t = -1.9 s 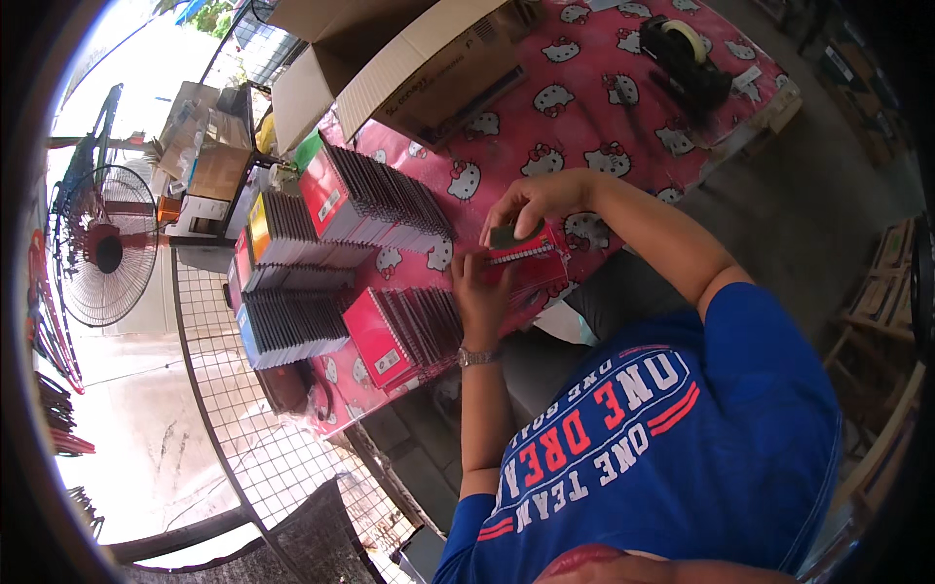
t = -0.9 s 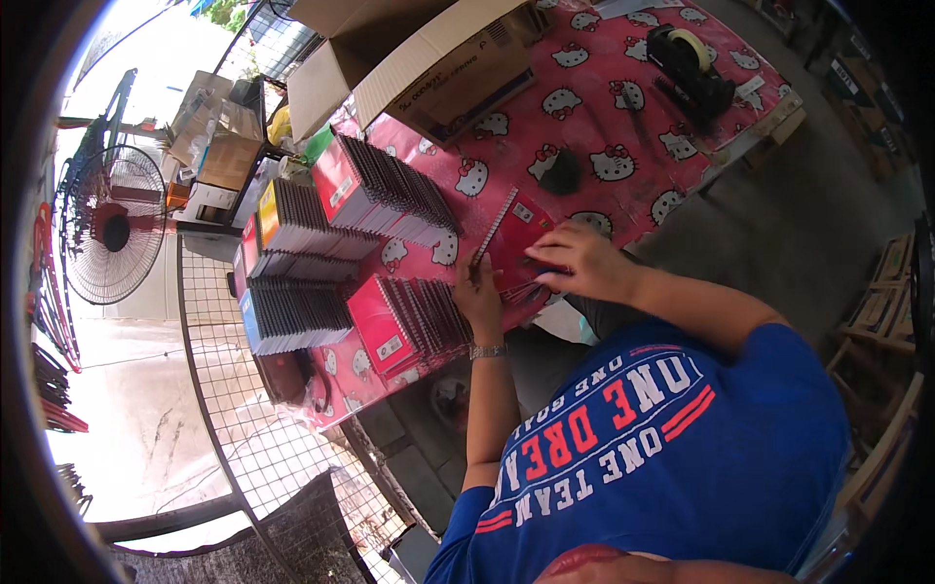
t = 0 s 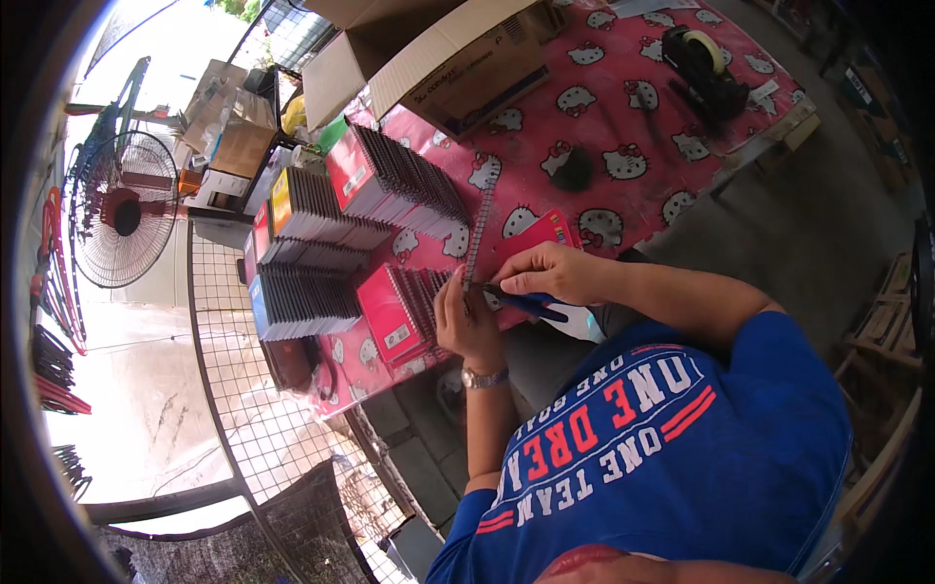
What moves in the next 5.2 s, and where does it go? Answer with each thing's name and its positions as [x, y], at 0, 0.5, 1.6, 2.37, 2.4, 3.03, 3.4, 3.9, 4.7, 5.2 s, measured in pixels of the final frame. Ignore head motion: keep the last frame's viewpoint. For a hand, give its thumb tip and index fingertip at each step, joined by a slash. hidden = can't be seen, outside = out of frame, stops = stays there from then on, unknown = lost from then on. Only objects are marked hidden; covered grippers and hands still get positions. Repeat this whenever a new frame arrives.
dark stone block: [573, 169] [573, 169] [573, 169] [573, 169] [573, 169] [573, 169] [547, 199] [555, 235] [523, 225] [577, 164]
blue-handled pliers: [523, 302] [638, 208] stops
red spiral notebook: [478, 242] [381, 313] stops
red spiral notebook: [538, 238] [538, 238] [554, 242] [552, 240] [553, 241] [553, 244] [551, 242] [552, 254] [545, 253] [543, 247]
left hand: [466, 280]/[457, 269] [374, 347]/[360, 350] [532, 253]/[528, 238] [536, 250]/[532, 239] [536, 251]/[532, 240] [540, 254]/[532, 237] [540, 262]/[524, 248] [546, 260]/[531, 239] [521, 258]/[504, 242] [508, 250]/[502, 246]
right hand: [508, 298]/[493, 294] [604, 182]/[612, 170] [572, 226]/[556, 220] [565, 251]/[546, 236] [566, 251]/[546, 235] [548, 227]/[541, 209] [567, 209]/[532, 197] [570, 247]/[541, 241] [542, 245]/[522, 238] [578, 182]/[569, 156]

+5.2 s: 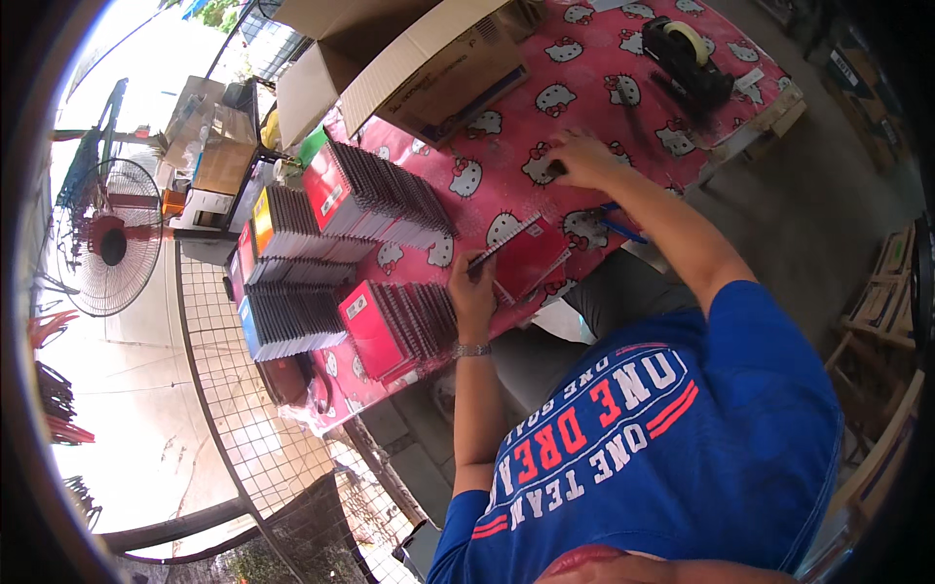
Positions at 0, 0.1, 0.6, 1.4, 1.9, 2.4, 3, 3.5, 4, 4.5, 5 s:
blue-handled pliers: [619, 222] [619, 222] [515, 288] [615, 212] stops
red spiral notebook: [526, 255] [520, 255] [510, 243] [481, 247] [538, 248] [519, 262] stops
stack of red spiral notebooks: [394, 327] [394, 327] [394, 327] [394, 327] [394, 327] [394, 327] [384, 314] [360, 322] [516, 226] [519, 231] [451, 237]
left hand: [492, 259]/[486, 255] [484, 264]/[479, 262] [479, 268]/[475, 259] [466, 280]/[454, 278] [545, 289]/[538, 290] [303, 376]/[302, 356] [351, 301]/[374, 299] [334, 326]/[346, 302] [529, 264]/[479, 210] [541, 268]/[518, 235] [489, 272]/[458, 234]
right hand: [558, 185]/[548, 158] [574, 188]/[568, 145] [536, 303]/[515, 261] [590, 251]/[576, 209] [576, 250]/[556, 226] [445, 309]/[432, 291] [385, 321]/[415, 285] [372, 337]/[390, 261] [551, 260]/[525, 165] [549, 271]/[524, 176] [493, 275]/[449, 182]

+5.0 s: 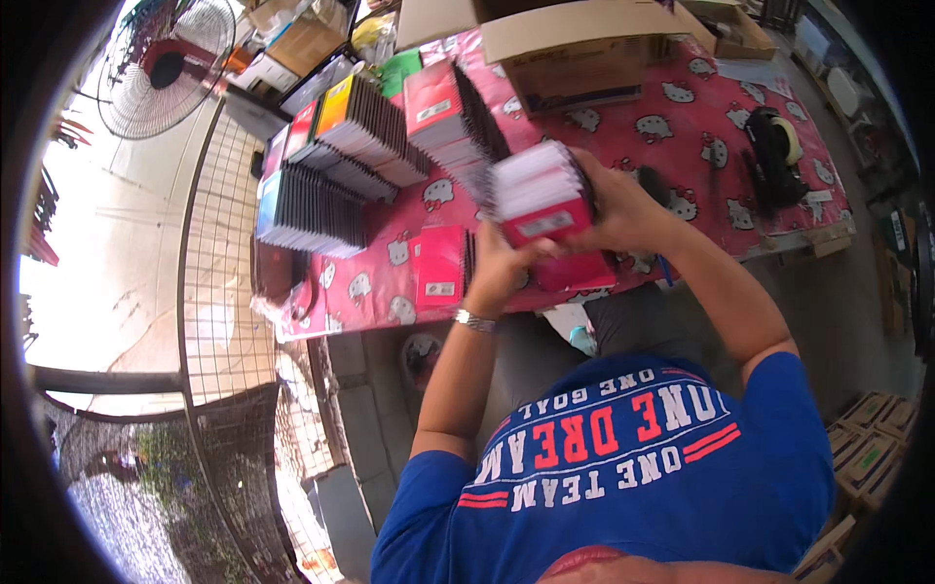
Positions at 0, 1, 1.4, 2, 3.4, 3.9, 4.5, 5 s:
stack of red spiral notebooks: [538, 197] [444, 271] [438, 269] [437, 246] [479, 210] [356, 324] [451, 428] [351, 297]
left hand: [558, 246]/[536, 199] [375, 277]/[372, 276] [416, 248]/[424, 254] [414, 233]/[412, 228] [494, 254]/[465, 214] [328, 308]/[338, 292] [406, 382]/[452, 378] [338, 288]/[352, 281]
right hand: [563, 250]/[559, 148] [479, 268]/[487, 229] [438, 268]/[474, 246] [426, 250]/[439, 213] [508, 260]/[508, 170] [323, 308]/[295, 207] [477, 425]/[465, 384] [357, 315]/[396, 290]

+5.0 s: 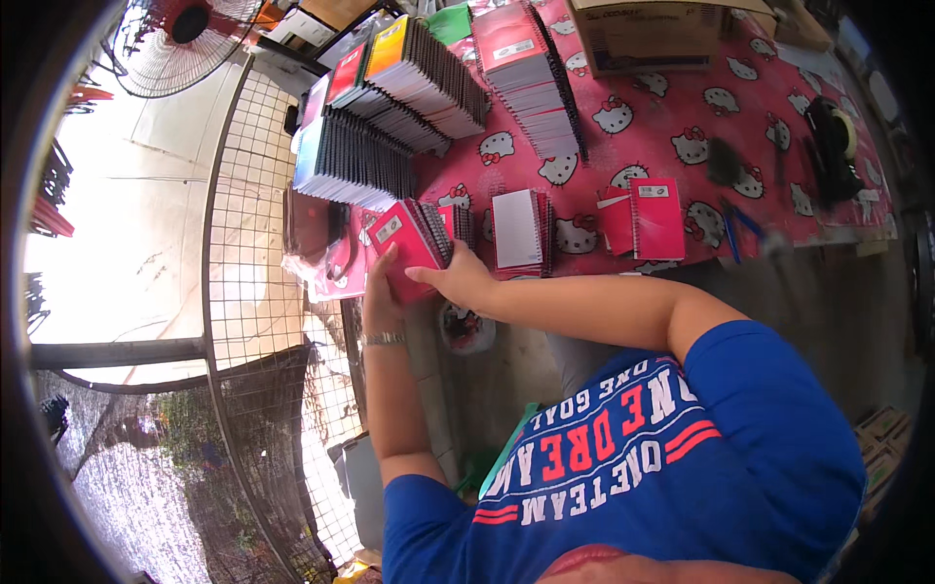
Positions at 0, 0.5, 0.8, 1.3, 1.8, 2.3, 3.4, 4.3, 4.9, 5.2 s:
stack of red spiral notebooks: [411, 250] [425, 235] [423, 226] [447, 222] [447, 222] [425, 238] [592, 203] [555, 159] [407, 228] [415, 235]
left hand: [388, 242]/[402, 235] [407, 234]/[413, 229] [399, 233]/[406, 227] [458, 205]/[448, 176] [463, 236]/[454, 216] [403, 236]/[392, 217] [548, 225]/[528, 187] [530, 210]/[518, 174] [369, 228]/[372, 216] [370, 237]/[365, 222]
right hand: [409, 273]/[450, 247] [415, 251]/[469, 231] [400, 228]/[460, 215] [540, 212]/[561, 189] [527, 225]/[539, 199] [436, 252]/[442, 219] [564, 220]/[579, 164] [583, 210]/[565, 130] [386, 233]/[429, 194] [515, 225]/[520, 194]

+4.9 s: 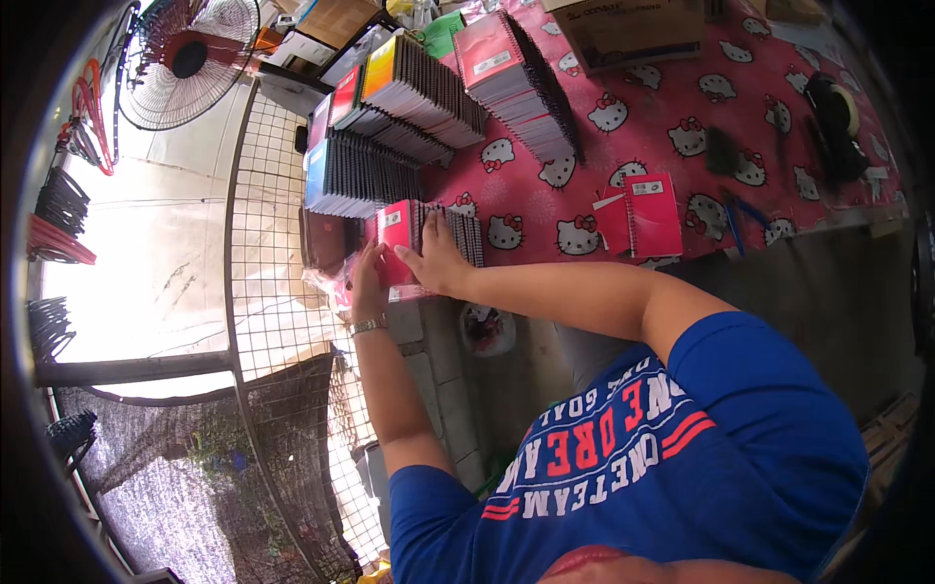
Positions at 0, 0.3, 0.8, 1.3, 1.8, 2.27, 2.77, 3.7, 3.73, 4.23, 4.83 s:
red spiral notebook: [653, 216] [653, 216] [637, 202] [395, 255] [384, 246] [410, 238] stops
red spiral notebook: [611, 225] [611, 225] [611, 225] [611, 225] [611, 225] [611, 225] [645, 214] [651, 208] stops
left hand: [378, 245]/[381, 233] [378, 254]/[374, 240] [428, 252]/[383, 216] [354, 248]/[354, 229] [381, 246]/[385, 221] [489, 220]/[494, 191] [624, 257]/[635, 234] [629, 235]/[622, 216] [628, 234]/[622, 215] stops
right hand: [391, 250]/[430, 210] [510, 234]/[514, 203] [621, 218]/[614, 201] [410, 226]/[399, 225] [744, 118]/[735, 100] [771, 137]/[778, 137] [775, 130]/[779, 110] [659, 222]/[648, 195] [658, 222]/[647, 198] [658, 220]/[643, 212] [654, 229]/[646, 209]

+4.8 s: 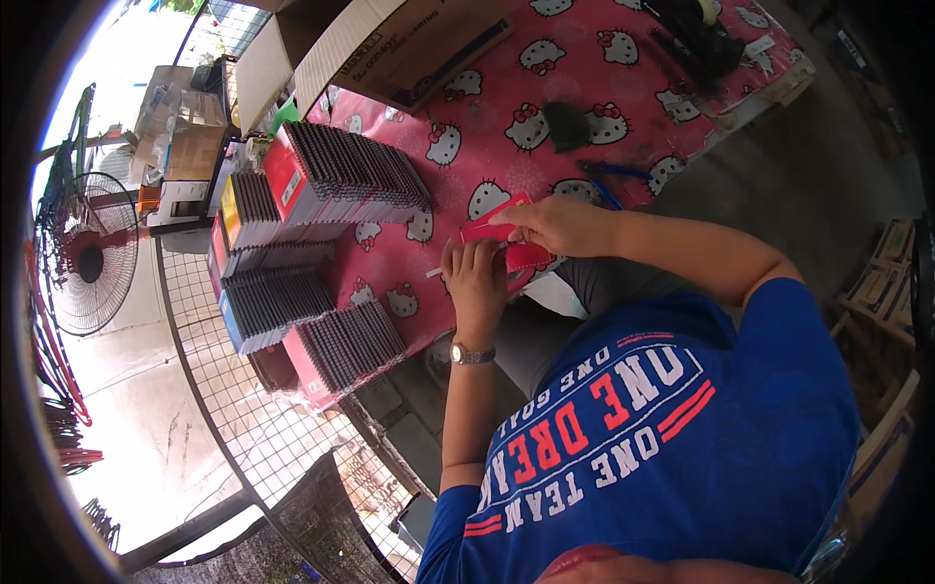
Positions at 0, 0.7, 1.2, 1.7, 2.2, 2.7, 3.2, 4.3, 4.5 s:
dark stone block: [567, 126] [563, 139] [510, 218] [494, 219] [486, 205] [533, 138] [552, 124] stops
blue-handled pliers: [609, 180] [609, 180] [609, 180] [609, 180] [609, 180] [609, 180] [583, 207] [613, 169] [613, 169]
red spiral notebook: [504, 238] [509, 235] [509, 245] [500, 247] [504, 240] [503, 238] [503, 229] [424, 283] [422, 291]
left hand: [497, 253]/[494, 240] [488, 261]/[487, 241] [499, 258]/[488, 240] [469, 253]/[457, 241] [477, 247]/[467, 236] [472, 244]/[463, 236] [462, 240]/[457, 239] [465, 280]/[443, 272] [527, 263]/[523, 244]
right hand: [521, 245]/[505, 230] [566, 154]/[551, 135] [535, 227]/[508, 230] [514, 209]/[486, 215] [507, 217]/[484, 216] [539, 157]/[520, 134] [585, 234]/[582, 182] [641, 79]/[646, 68] [663, 62]/[660, 57]

